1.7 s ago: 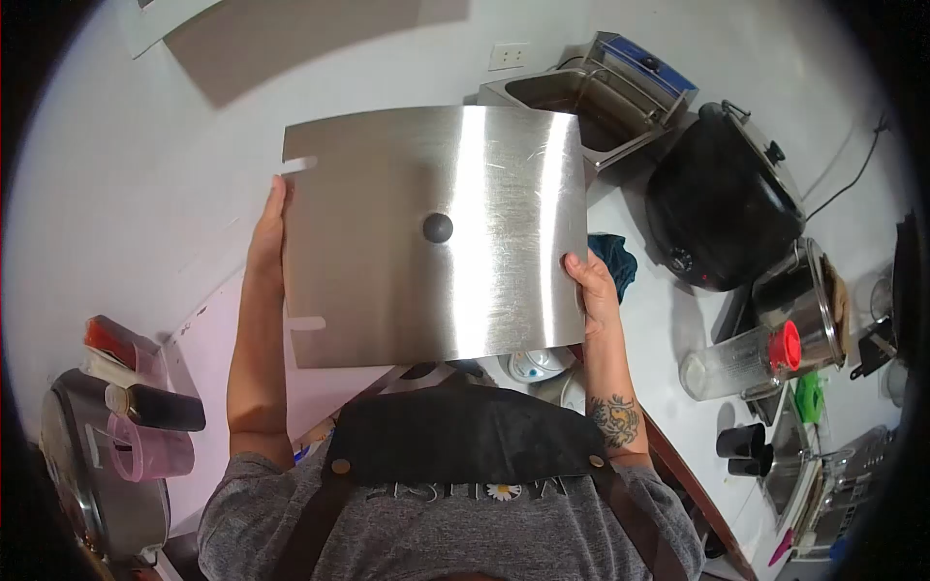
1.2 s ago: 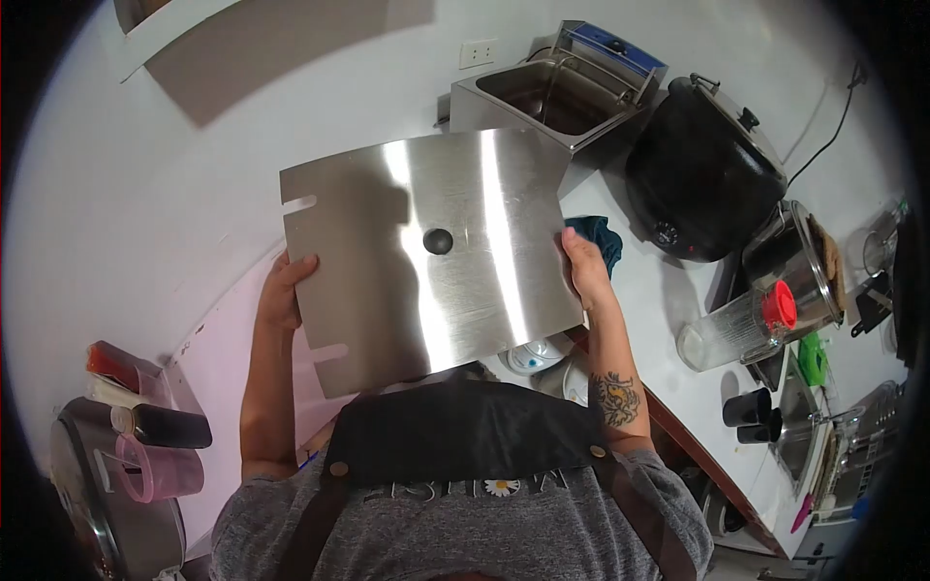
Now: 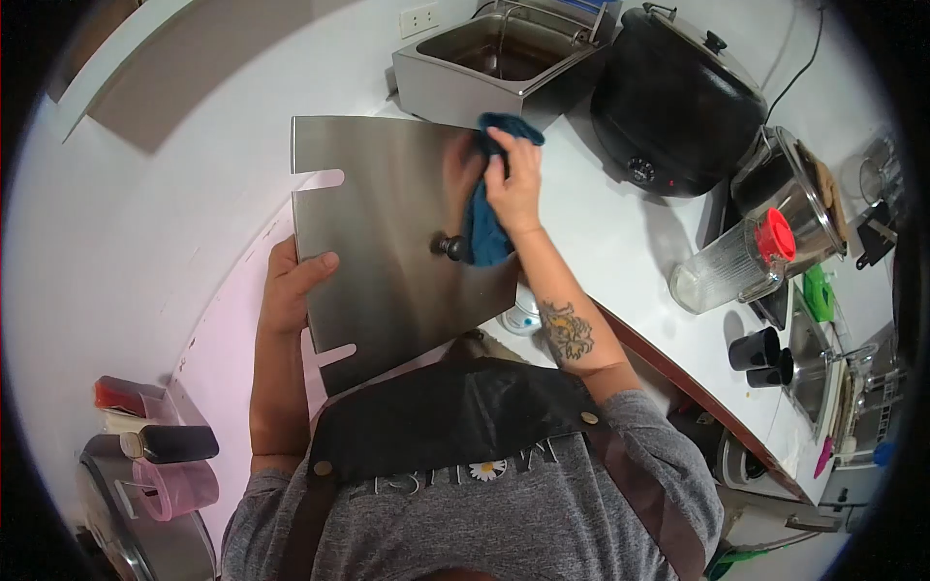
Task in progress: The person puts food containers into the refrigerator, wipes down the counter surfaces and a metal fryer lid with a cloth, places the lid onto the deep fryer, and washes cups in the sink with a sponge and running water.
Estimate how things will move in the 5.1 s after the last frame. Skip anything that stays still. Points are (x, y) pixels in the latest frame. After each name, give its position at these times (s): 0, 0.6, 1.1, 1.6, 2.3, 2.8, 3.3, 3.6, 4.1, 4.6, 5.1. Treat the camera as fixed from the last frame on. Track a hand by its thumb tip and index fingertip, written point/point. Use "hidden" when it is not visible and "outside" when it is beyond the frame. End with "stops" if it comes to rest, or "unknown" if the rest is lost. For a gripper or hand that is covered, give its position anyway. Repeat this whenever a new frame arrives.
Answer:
stainless steel fryer lid with black knob: (414, 244) (447, 238) (491, 216) (479, 220) (461, 229) (453, 222) (462, 226) (505, 240) (507, 227) (493, 227) (472, 220)
teal cleaning cloth: (490, 196) (545, 208) (615, 195) (608, 171) (560, 207) (556, 196) (535, 287) (597, 207) (596, 213) (584, 208) (597, 254)
left hand: (329, 258)/(342, 233) (354, 229)/(365, 196) (379, 220)/(390, 188) (363, 222)/(374, 183) (358, 217)/(374, 184) (358, 212)/(374, 176) (371, 202)/(391, 168) (433, 226)/(450, 190) (435, 220)/(445, 193) (427, 210)/(440, 179) (380, 183)/(399, 157)
right hand: (503, 161)/(498, 136) (559, 164)/(569, 141) (620, 136)/(627, 118) (618, 118)/(636, 109) (564, 153)/(572, 135) (556, 150)/(567, 130) (553, 257)/(568, 235) (616, 157)/(631, 140) (601, 158)/(605, 147) (591, 149)/(592, 140) (605, 192)/(608, 174)

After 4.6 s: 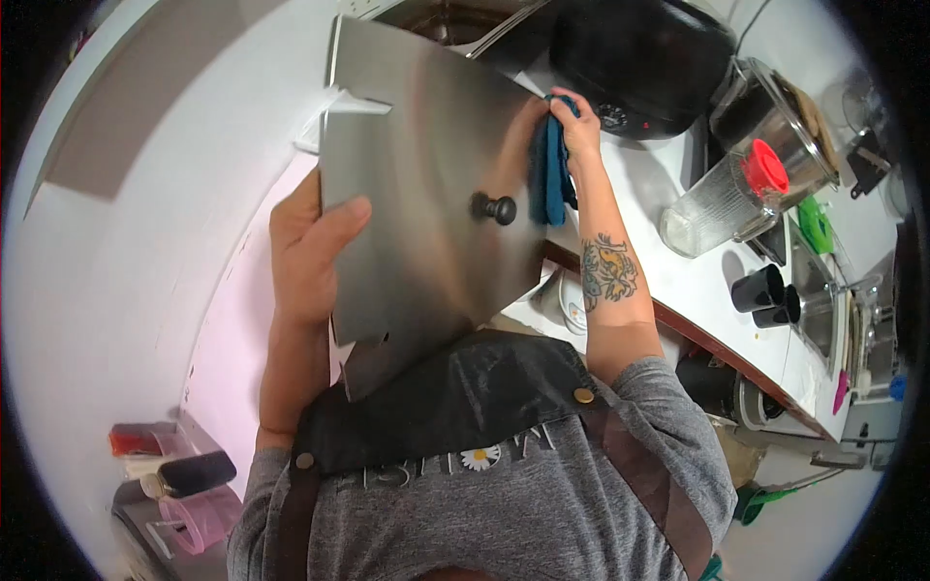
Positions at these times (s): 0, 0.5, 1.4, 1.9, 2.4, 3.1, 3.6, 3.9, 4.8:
stainless steel fryer lid with black knob: (439, 200) (439, 191) (449, 205) (467, 194) (461, 193) (442, 193) (438, 135) (443, 81) (427, 34)
teal cleaning cloth: (554, 163) (578, 209) (480, 153) (555, 159) (528, 109) (604, 184) stops
left hand: (360, 198)/(374, 161) (319, 178)/(337, 146) (353, 165)/(372, 130) (355, 157)/(378, 129) (362, 157)/(383, 126) (316, 122)/(348, 105) (297, 94)/(336, 90) (329, 167)/(354, 145) (333, 59)/(321, 57)
right hand: (552, 100)/(551, 91) (575, 144)/(576, 124) (501, 161)/(499, 103) (547, 161)/(550, 129) (553, 120)/(544, 82) (590, 134)/(593, 126) (591, 121)/(587, 126) (570, 113)/(568, 115) (458, 71)/(477, 57)

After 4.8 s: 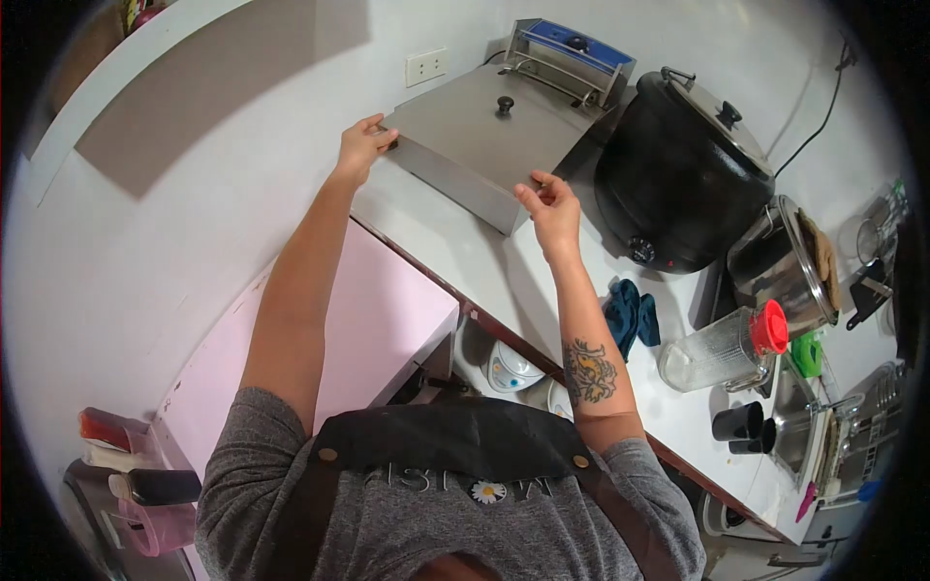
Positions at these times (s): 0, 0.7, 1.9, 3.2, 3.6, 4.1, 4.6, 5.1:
stainless steel fryer lid with black knob: (491, 128) (506, 111) (498, 106) stops
teal cleaning cloth: (629, 315) (629, 315) (767, 503) (766, 460) stops
left hand: (396, 131)/(383, 121) (435, 130)/(415, 119) (716, 473)/(729, 463) unknown
right hand: (517, 188)/(537, 174) (522, 173)/(541, 167) (774, 496)/(776, 490) (772, 466)/(773, 464) stops

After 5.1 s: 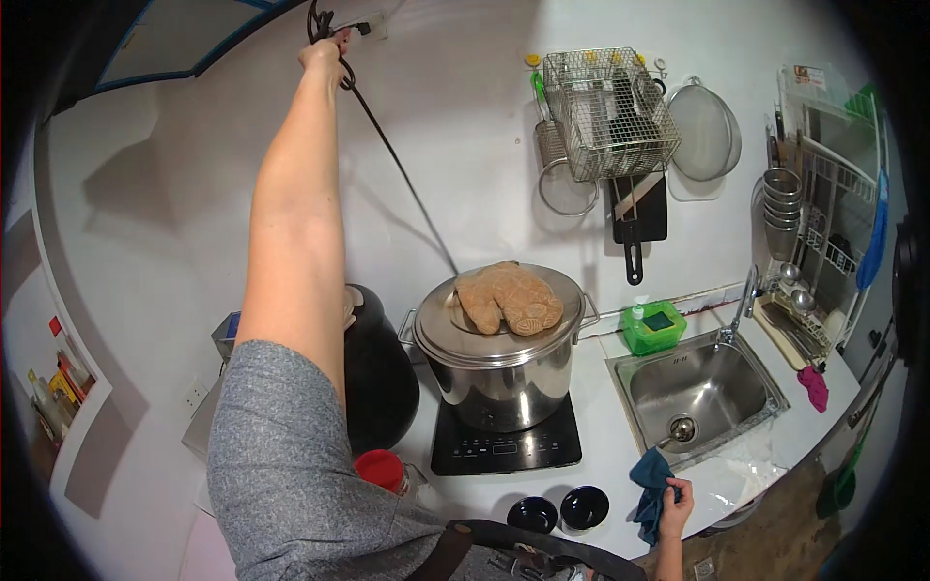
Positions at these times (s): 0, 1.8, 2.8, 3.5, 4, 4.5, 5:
teal cleaning cloth: (651, 491) (653, 490) (578, 550) (664, 495) (664, 495) (664, 495) (658, 486)
black power cord: (331, 51) (384, 292) hidden hidden (405, 265) stops
black cup: (532, 516) (532, 516) (532, 516) (578, 527) (681, 416) (658, 420) (659, 419)
black cup: (583, 508) (583, 508) (583, 508) (605, 474) (706, 392) (707, 405) (716, 407)
left hand: (340, 35)/(339, 36) (391, 309)/(392, 235) outside/(549, 565) (599, 543)/(574, 509) (694, 431)/(681, 406) (669, 429)/(657, 424) (704, 495)/(686, 478)
right hand: (669, 488)/(669, 485) (668, 484)/(668, 476) (604, 563)/(586, 563) (626, 493)/(636, 474) (718, 404)/(720, 391) (723, 410)/(724, 399) (728, 392)/(729, 383)

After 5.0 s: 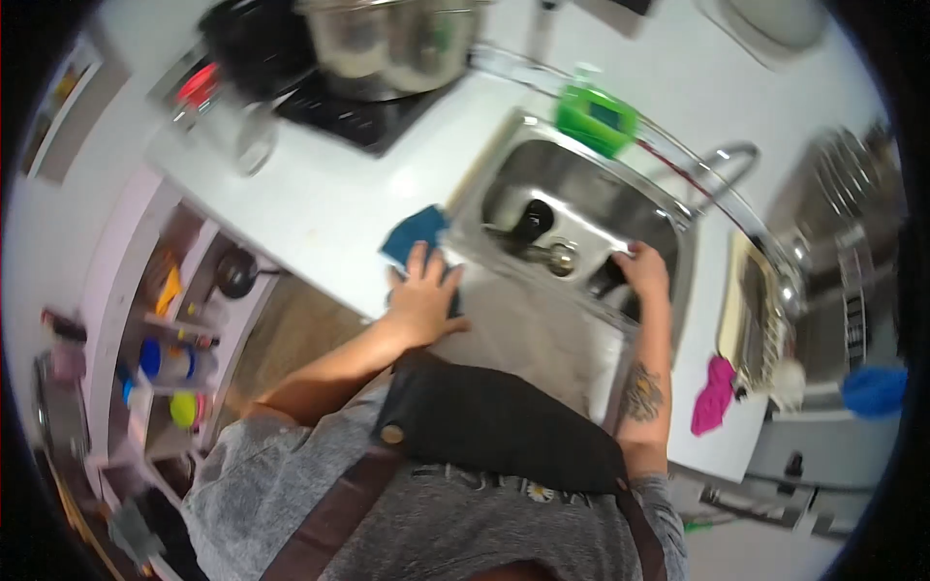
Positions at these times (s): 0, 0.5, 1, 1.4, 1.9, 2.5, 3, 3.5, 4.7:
teal cleaning cloth: (417, 244) (324, 213) (576, 226) (617, 271) (614, 246) (624, 242) (640, 231) (561, 250) (611, 220)
left hand: (464, 317)/(458, 270) (320, 231)/(309, 199) (591, 237)/(584, 194) (630, 249)/(631, 239) (645, 193)/(631, 189) (629, 207)/(618, 207) (623, 257)/(623, 244) (586, 253)/(565, 240) (621, 197)/(615, 207)
right hand: (618, 254)/(631, 251) (611, 238)/(612, 238) (658, 205)/(661, 207) (646, 207)/(637, 210) (641, 198)/(637, 194) (655, 215)/(652, 222) (649, 173)/(645, 180) (600, 122)/(589, 98) (628, 192)/(628, 197)

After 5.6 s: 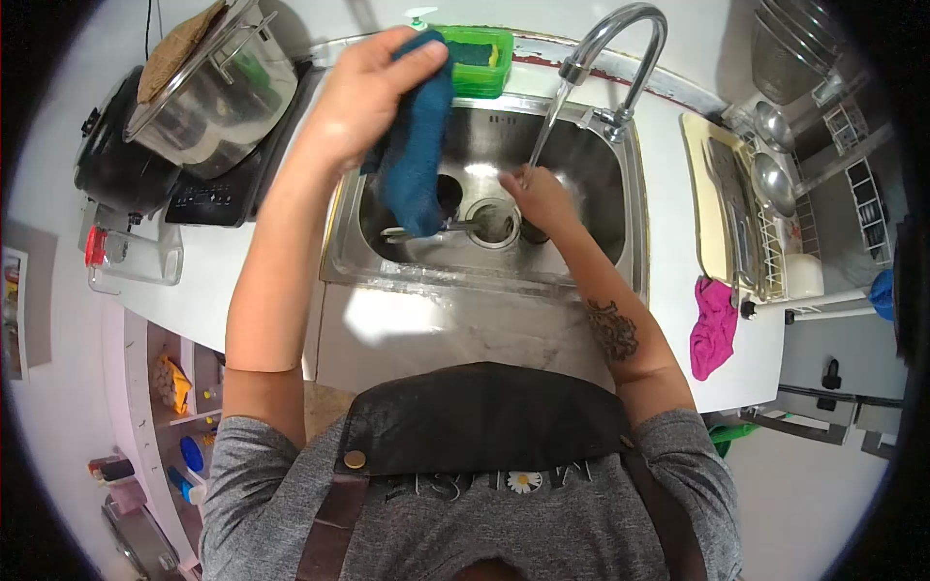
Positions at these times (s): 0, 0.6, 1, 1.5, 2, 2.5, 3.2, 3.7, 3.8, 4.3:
teal cleaning cloth: (417, 138) (478, 214) (493, 228) (645, 202) (685, 239) stops
yellow and green sponge: (472, 54) (472, 54) (472, 54) (472, 54) (455, 47) (460, 32) (454, 37) (458, 32) (462, 28) (569, 127)
left hand: (450, 57)/(458, 62) (490, 184)/(483, 181) (502, 204)/(498, 205) (481, 148)/(484, 150) (412, 21)/(410, 10) (415, 4)/(418, 5) outside/(429, 16) (443, 14)/(437, 16) (445, 16)/(436, 9) (527, 244)/(526, 214)
right hand: (503, 188)/(514, 183) (489, 196)/(475, 199) (479, 254)/(474, 235) (643, 236)/(647, 214) (440, 69)/(447, 65) (466, 20)/(465, 17) (458, 10)/(452, 19) (444, 15)/(453, 16) (451, 26)/(461, 23) (570, 142)/(578, 124)

